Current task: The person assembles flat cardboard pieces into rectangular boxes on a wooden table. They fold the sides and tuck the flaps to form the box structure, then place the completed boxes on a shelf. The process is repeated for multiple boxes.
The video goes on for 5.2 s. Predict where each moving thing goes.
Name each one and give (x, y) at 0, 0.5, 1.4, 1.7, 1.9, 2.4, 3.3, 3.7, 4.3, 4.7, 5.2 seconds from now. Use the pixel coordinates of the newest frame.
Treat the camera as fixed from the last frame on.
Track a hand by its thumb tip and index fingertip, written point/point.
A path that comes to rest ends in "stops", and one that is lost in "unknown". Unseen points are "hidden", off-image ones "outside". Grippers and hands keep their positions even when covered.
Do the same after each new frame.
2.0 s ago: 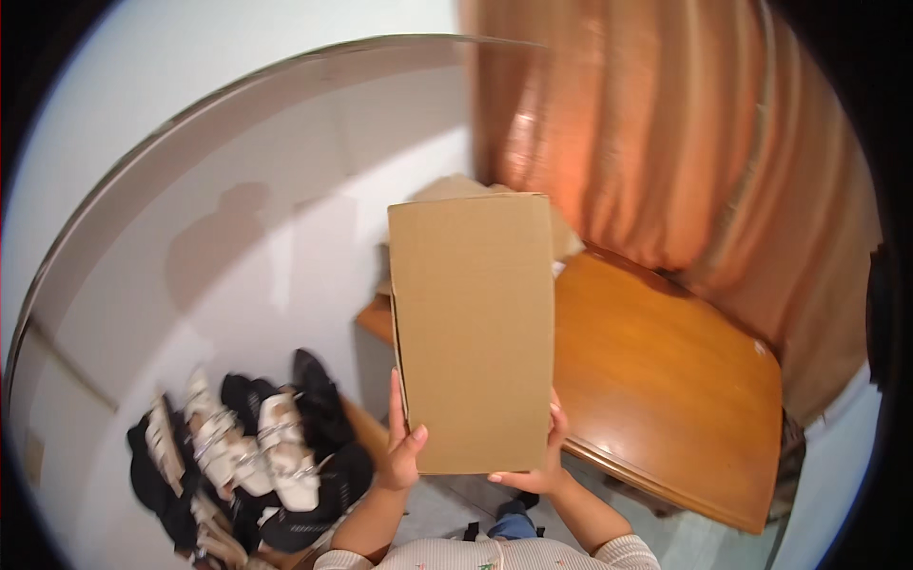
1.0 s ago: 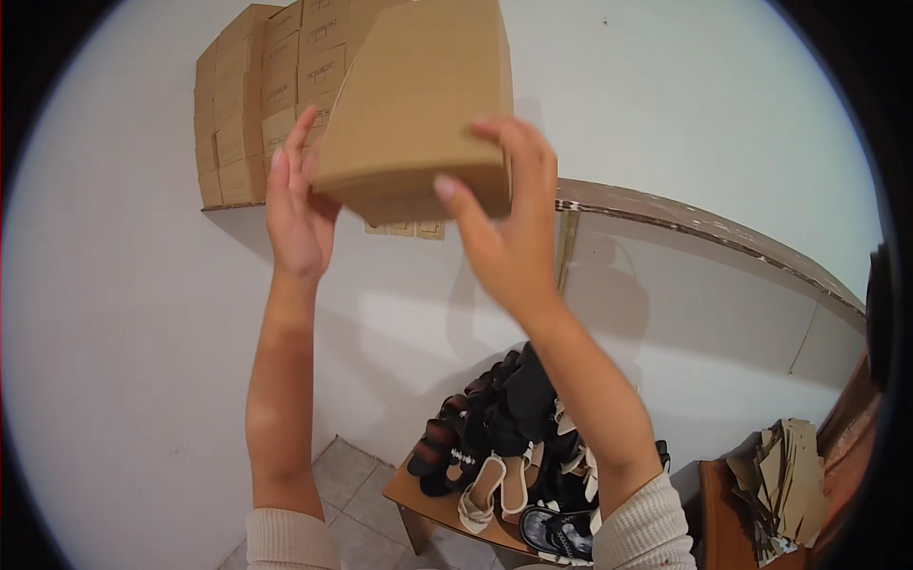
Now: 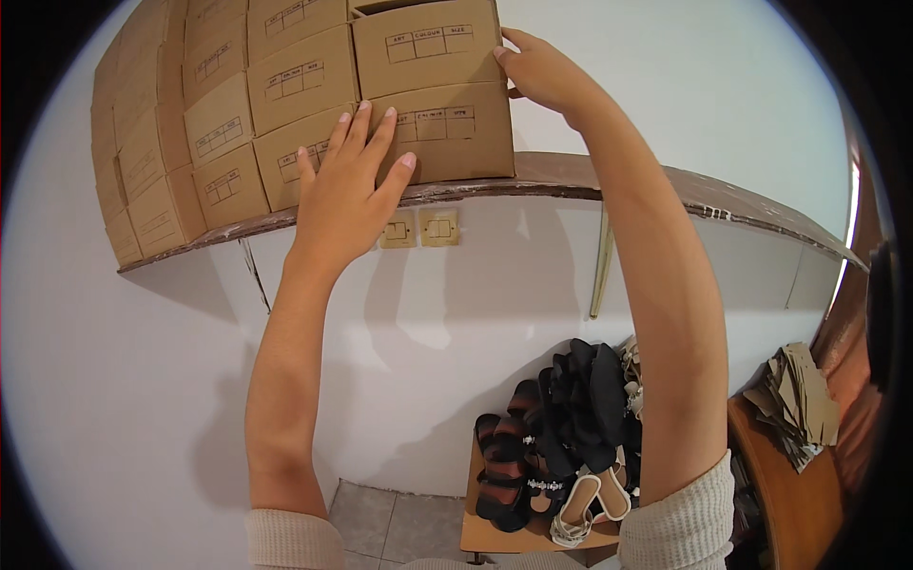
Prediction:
foldable brown cardboard box: (810, 399) (810, 399) (810, 399) (810, 399) (810, 399) (810, 399) (810, 399) (810, 399) (813, 421) (813, 442) (817, 460)
left hand: (408, 163)/(386, 119) (423, 147)/(396, 102) (706, 554)/(719, 544) outside/(764, 564) (758, 562)/(772, 555) (789, 500)/(801, 486) (799, 450)/(805, 422) (802, 447)/(811, 414) (809, 429)/(808, 408) (808, 454)/(815, 427) (819, 464)/(818, 461)
right hand: (492, 54)/(498, 36) (500, 70)/(522, 50) outside unknown

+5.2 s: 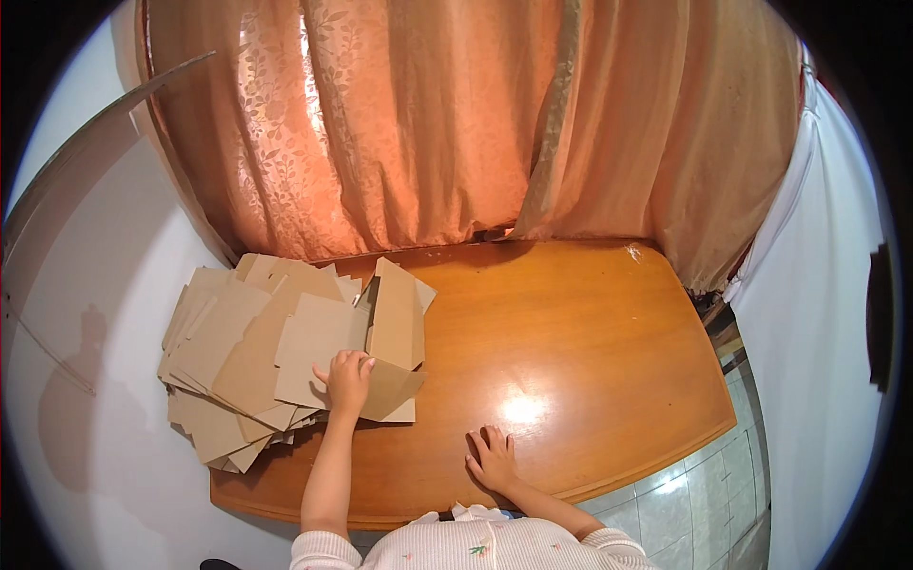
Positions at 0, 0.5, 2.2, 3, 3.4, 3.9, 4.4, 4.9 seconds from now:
foldable brown cardboard box: (364, 346) (393, 358) (478, 432) (450, 430) (453, 430) (446, 431) (462, 437) (466, 439)
left hand: (370, 362)/(364, 360) (417, 382)/(412, 381) (452, 466)/(426, 405) (364, 429)/(367, 406) (366, 428)/(377, 406) (356, 420)/(348, 396) (387, 412)/(367, 389) (404, 436)/(376, 397)
right hand: (468, 459)/(474, 433) (490, 448)/(504, 421) (553, 403)/(556, 409) (534, 413)/(539, 397) (527, 419)/(527, 407) (526, 422)/(529, 406) (539, 425)/(542, 428) (548, 419)/(548, 402)

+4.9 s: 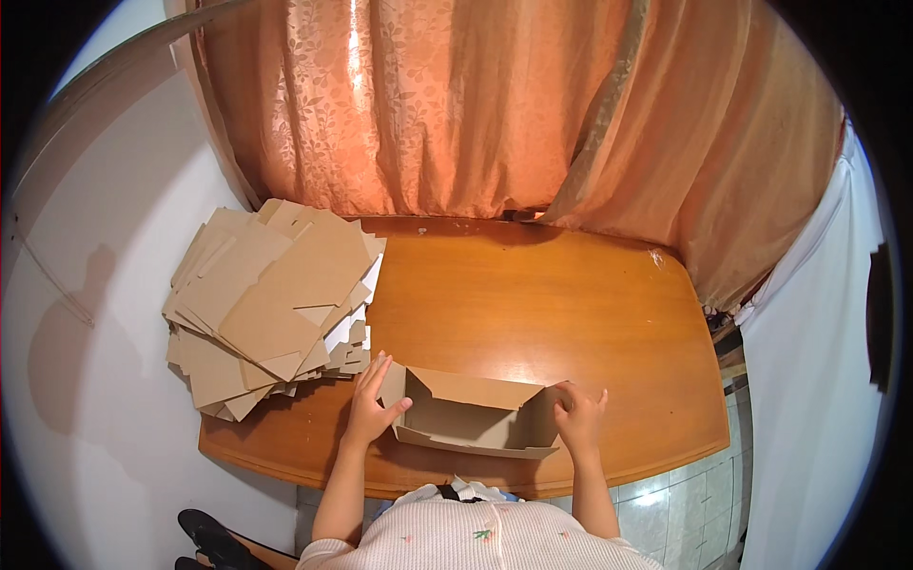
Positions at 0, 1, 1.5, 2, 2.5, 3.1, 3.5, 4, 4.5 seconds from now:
foldable brown cardboard box: (474, 413) (475, 412) (471, 413) (466, 414) (471, 413) (464, 413) (468, 409) (462, 397) (460, 402)
left hand: (413, 401)/(388, 357) (454, 421)/(443, 390) (443, 437)/(425, 394) (433, 419)/(413, 383) (444, 416)/(418, 367) (441, 400)/(427, 394) (452, 398)/(440, 365) (458, 382)/(437, 349) (460, 410)/(453, 386)
right hand: (557, 405)/(560, 387) (545, 410)/(550, 376) (545, 410)/(527, 387) (535, 405)/(532, 388) (577, 394)/(574, 384) (530, 419)/(527, 414) (526, 423)/(523, 408) (518, 443)/(508, 417) (508, 413)/(521, 384)

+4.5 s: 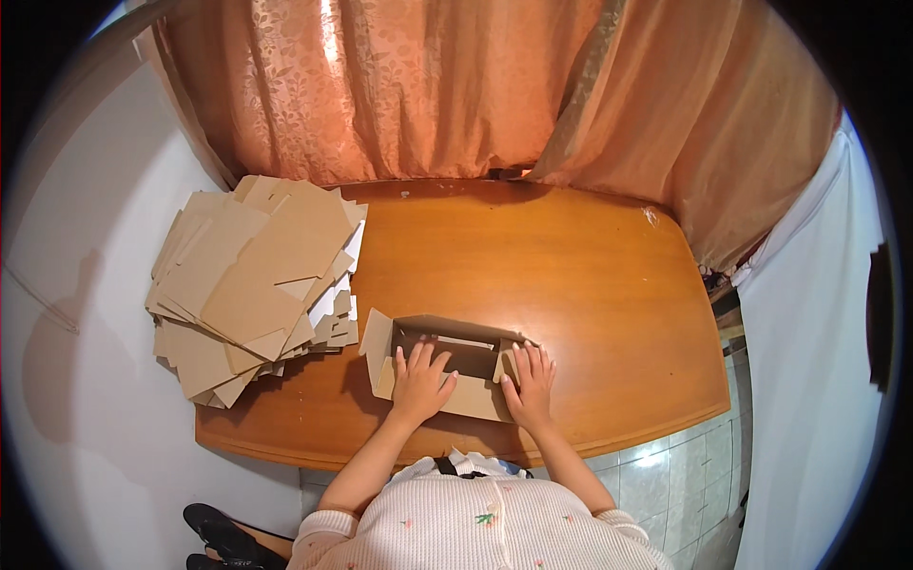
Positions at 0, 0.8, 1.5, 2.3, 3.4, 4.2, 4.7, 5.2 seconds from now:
left hand: (454, 378)/(446, 353) (460, 384)/(449, 370) (437, 377)/(430, 358) (397, 365)/(405, 340) (428, 370)/(426, 354) (428, 385)/(420, 373) (403, 349)/(396, 322) (413, 358)/(407, 328)
right hand: (504, 379)/(516, 348) (501, 374)/(533, 335) (511, 363)/(512, 351) (512, 343)/(524, 343) (512, 344)/(521, 340) unknown

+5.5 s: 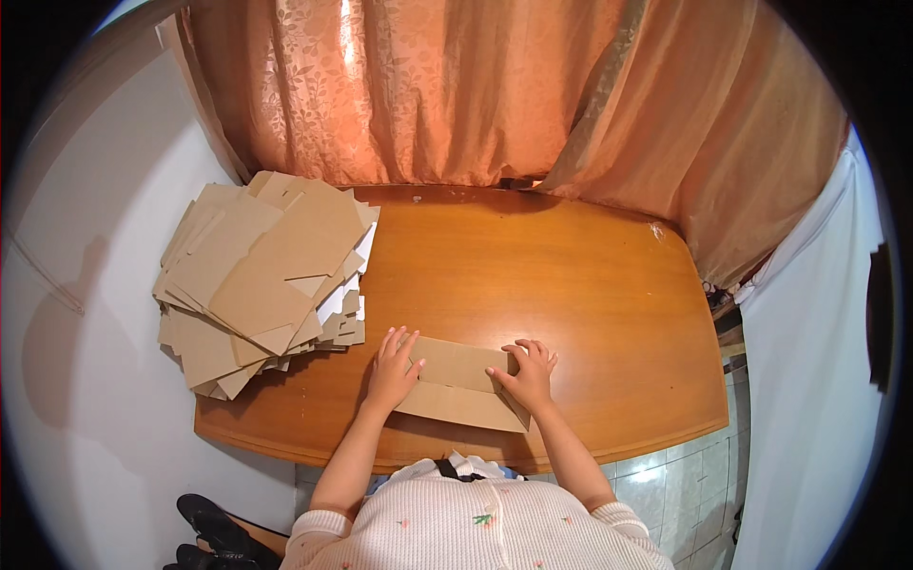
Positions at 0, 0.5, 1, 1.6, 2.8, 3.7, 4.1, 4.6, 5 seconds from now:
foldable brown cardboard box: (461, 383) (462, 383) (465, 368) (480, 351) (484, 357) (486, 357) (488, 355) (506, 358) (539, 365)
left hand: (421, 363)/(415, 333) (420, 356)/(393, 327) (413, 335)/(397, 313) (394, 379)/(381, 355) (414, 395)/(421, 373) (419, 398)/(426, 383) (419, 396)/(426, 383) (448, 402)/(454, 389) (516, 413)/(529, 386)
right hand: (491, 373)/(505, 353) (501, 368)/(514, 348) (542, 346)/(544, 359) (558, 381)/(558, 386) (451, 410)/(437, 383) (444, 413)/(429, 388) (445, 411)/(432, 387) (569, 369)/(582, 351) (597, 387)/(595, 370)

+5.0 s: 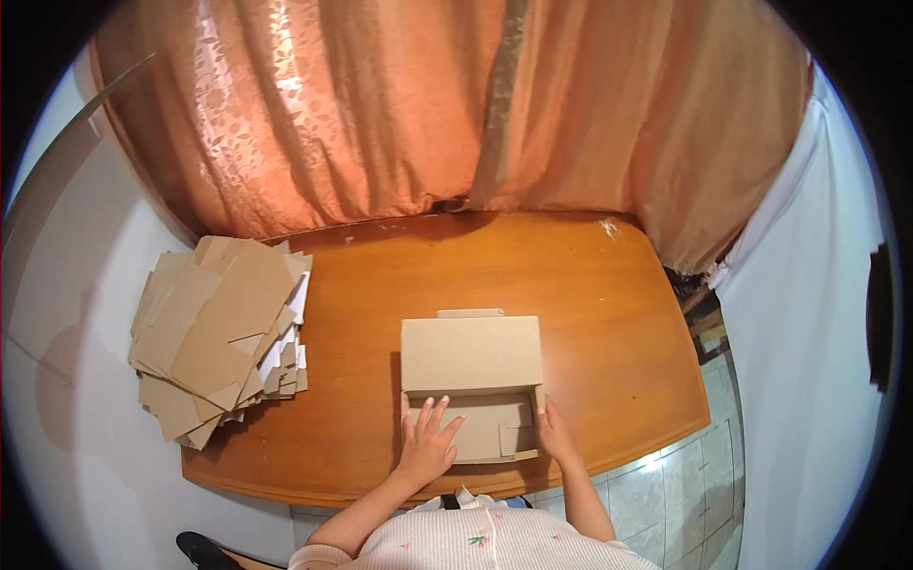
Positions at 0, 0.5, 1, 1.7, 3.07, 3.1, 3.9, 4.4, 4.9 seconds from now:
foldable brown cardboard box: (472, 396) (461, 398) (458, 400) (463, 393) (479, 415) (479, 415) (480, 395) stops
left hand: (453, 446)/(461, 419) (499, 459)/(506, 445) (507, 455)/(515, 431) (477, 446)/(479, 415) (411, 409)/(388, 374) (410, 416)/(390, 378) (443, 430)/(413, 404) (437, 439)/(414, 418) (433, 434)/(411, 413)
right hand: (542, 410)/(542, 392) (535, 410)/(532, 398) (531, 410)/(531, 399) (525, 416)/(536, 389) (525, 414)/(551, 389) (526, 415)/(556, 391) (511, 427)/(536, 399) stops

